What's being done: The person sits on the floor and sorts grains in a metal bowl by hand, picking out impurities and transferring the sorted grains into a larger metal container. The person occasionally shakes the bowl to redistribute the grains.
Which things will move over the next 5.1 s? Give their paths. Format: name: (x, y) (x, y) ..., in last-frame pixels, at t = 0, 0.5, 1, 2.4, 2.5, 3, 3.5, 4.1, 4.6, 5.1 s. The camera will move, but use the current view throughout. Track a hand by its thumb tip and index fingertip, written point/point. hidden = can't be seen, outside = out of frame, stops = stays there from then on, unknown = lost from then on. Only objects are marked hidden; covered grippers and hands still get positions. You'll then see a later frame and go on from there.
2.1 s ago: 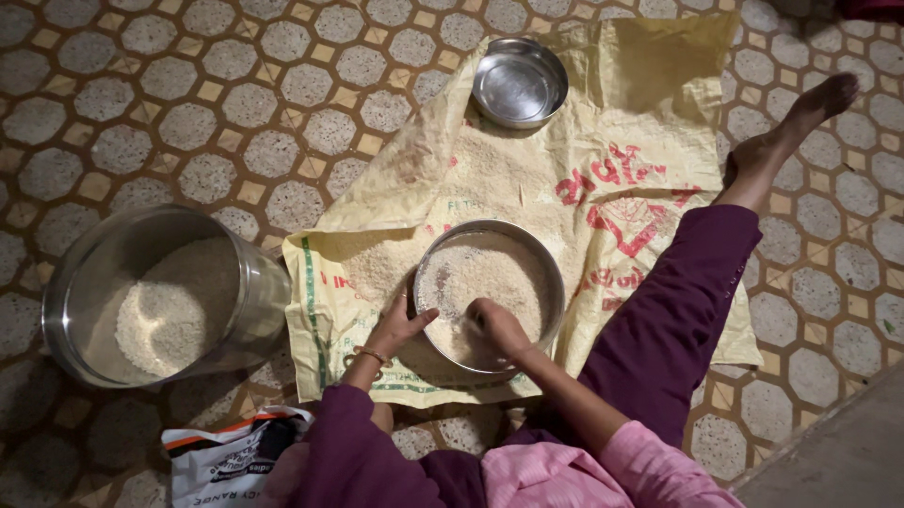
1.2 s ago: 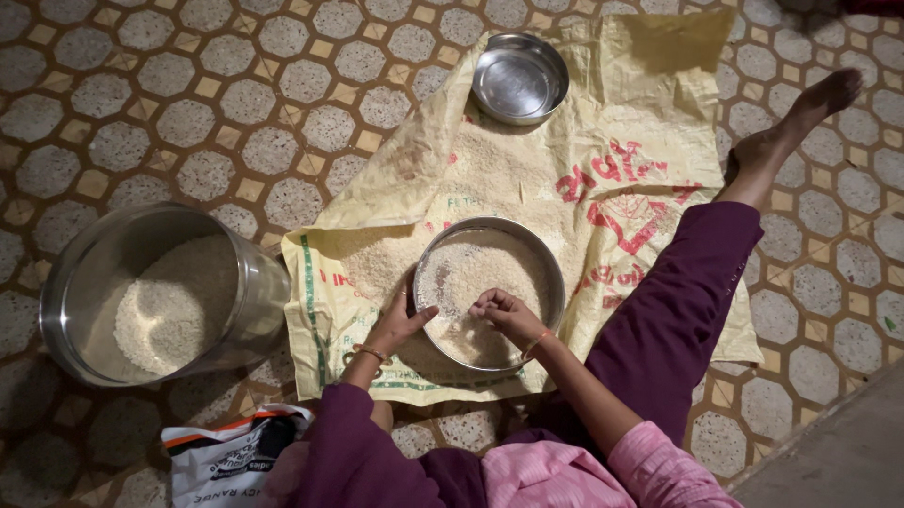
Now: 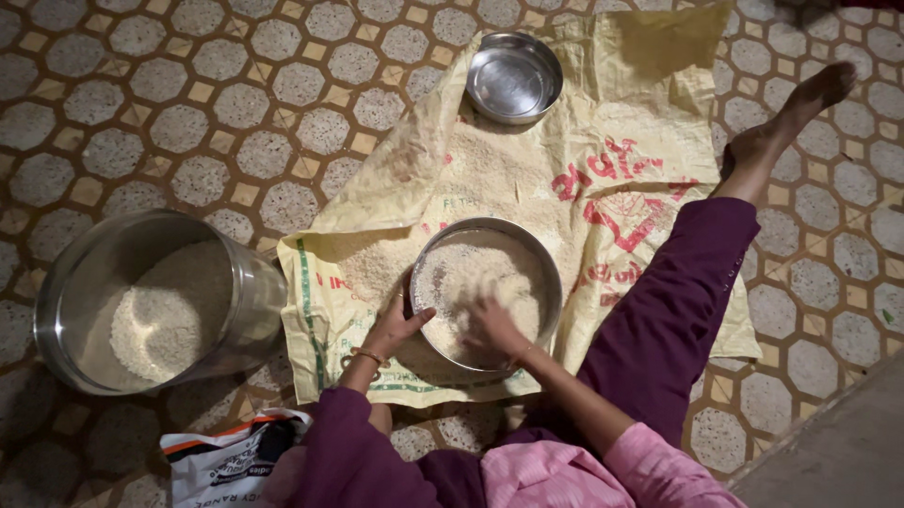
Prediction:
right hand: (466, 333)/(456, 301) (471, 319)/(462, 291) (477, 297)/(476, 264) (483, 295)/(471, 284) (471, 298)/(455, 282) (469, 300)/(488, 263) (463, 322)/(451, 303) (487, 310)/(477, 306) (487, 308)/(480, 306) (486, 310)/(472, 298)

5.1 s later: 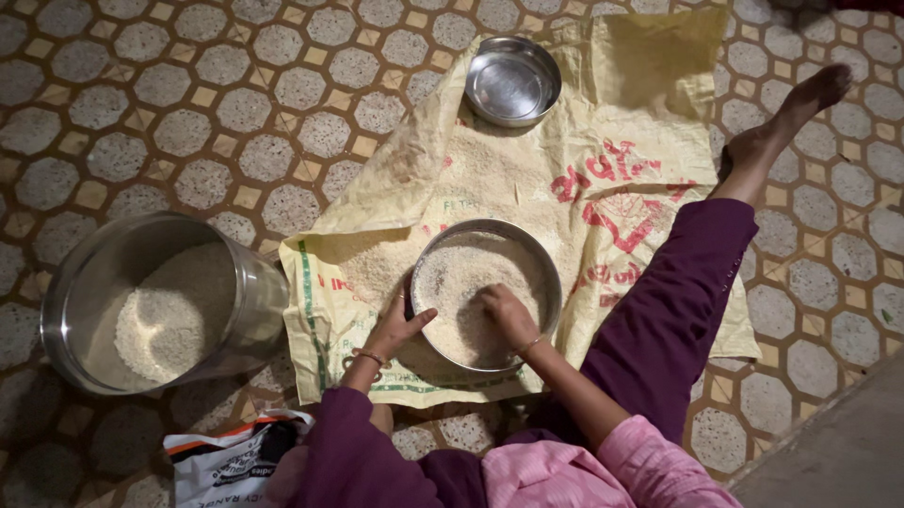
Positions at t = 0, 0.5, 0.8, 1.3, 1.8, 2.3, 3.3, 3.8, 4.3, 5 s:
right hand: (486, 310)/(472, 298) (474, 319)/(459, 303) (441, 324)/(434, 326) (512, 296)/(496, 291) (528, 296)/(513, 290) (526, 299)/(522, 299) (495, 314)/(481, 308) (483, 314)/(469, 307) (469, 325)/(455, 322) (485, 282)/(476, 267)

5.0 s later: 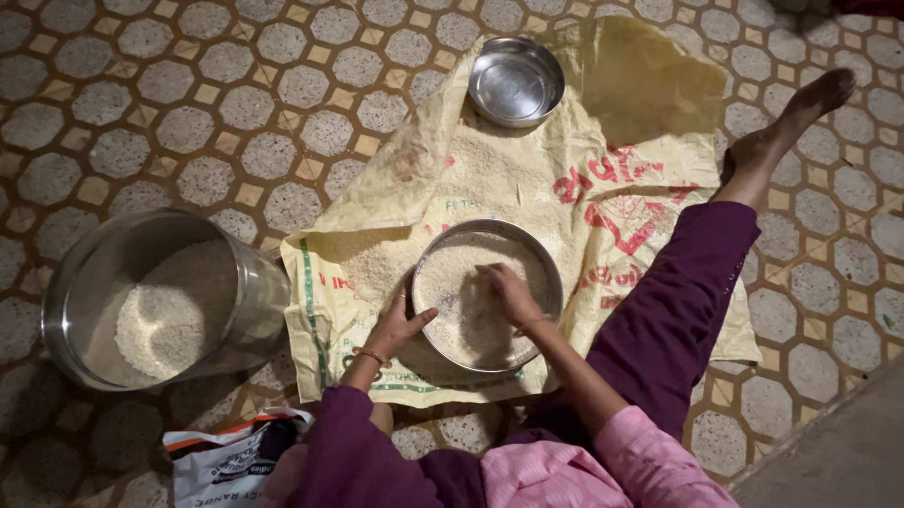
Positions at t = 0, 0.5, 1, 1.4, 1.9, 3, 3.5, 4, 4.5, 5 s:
right hand: (487, 282)/(477, 268) (500, 356)/(494, 354) (469, 327)/(465, 323) (465, 325)/(465, 321) (463, 322)/(462, 321) (459, 332)/(457, 333) (447, 337)/(453, 331) (460, 323)/(460, 322) (444, 323)/(440, 318) (442, 321)/(447, 320)

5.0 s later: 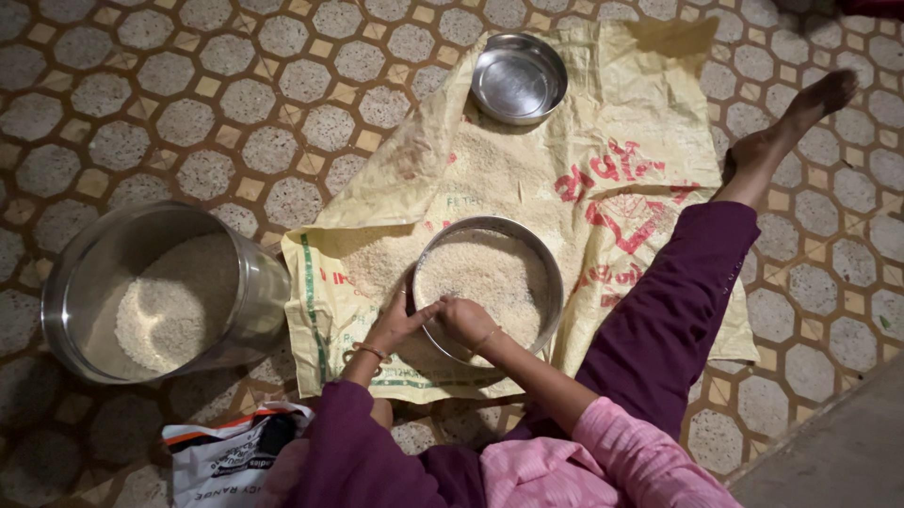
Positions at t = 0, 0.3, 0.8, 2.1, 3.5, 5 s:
right hand: (441, 316)/(445, 315) (451, 314)/(453, 311) (443, 318)/(444, 314) (661, 210)/(669, 203) (521, 302)/(510, 300) (460, 320)/(447, 305)

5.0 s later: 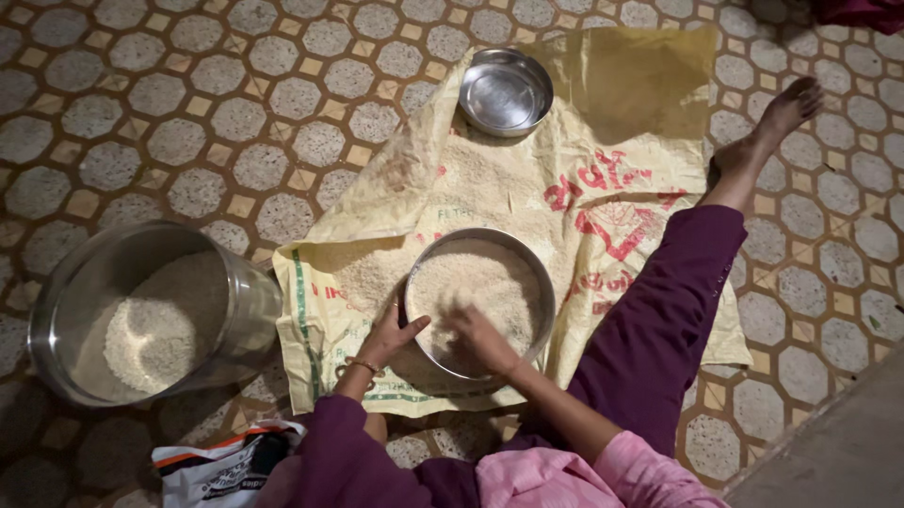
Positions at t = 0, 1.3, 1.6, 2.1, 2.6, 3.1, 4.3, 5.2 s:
right hand: (455, 334)/(443, 319) (470, 335)/(462, 318) (470, 319)/(468, 294) (446, 281)/(466, 242) (474, 329)/(461, 325) (467, 342)/(461, 340) (468, 304)/(466, 307) (465, 311)/(461, 315)

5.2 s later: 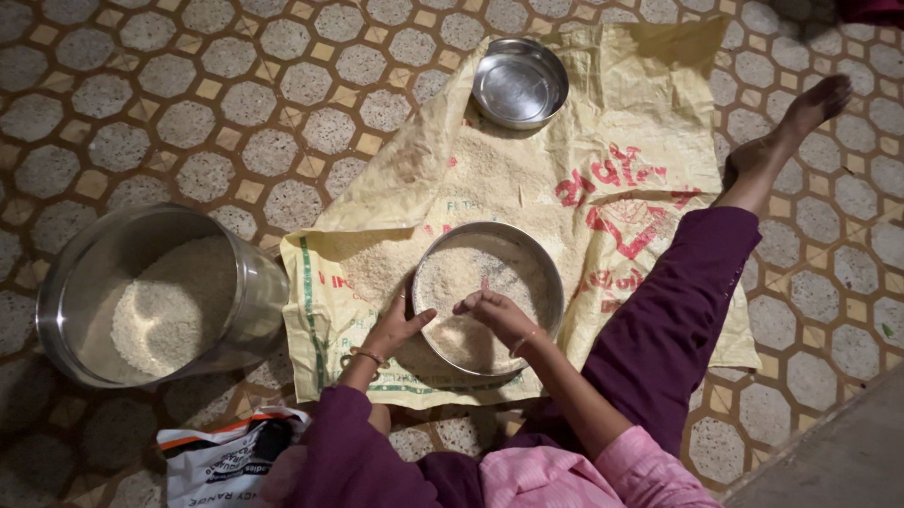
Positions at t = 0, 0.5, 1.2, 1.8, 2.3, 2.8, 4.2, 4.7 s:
right hand: (469, 303)/(465, 307) (565, 262)/(569, 256) (553, 264)/(552, 255) (430, 326)/(419, 305) (502, 298)/(488, 286) (446, 333)/(444, 330) (501, 299)/(495, 292) (472, 314)/(461, 309)

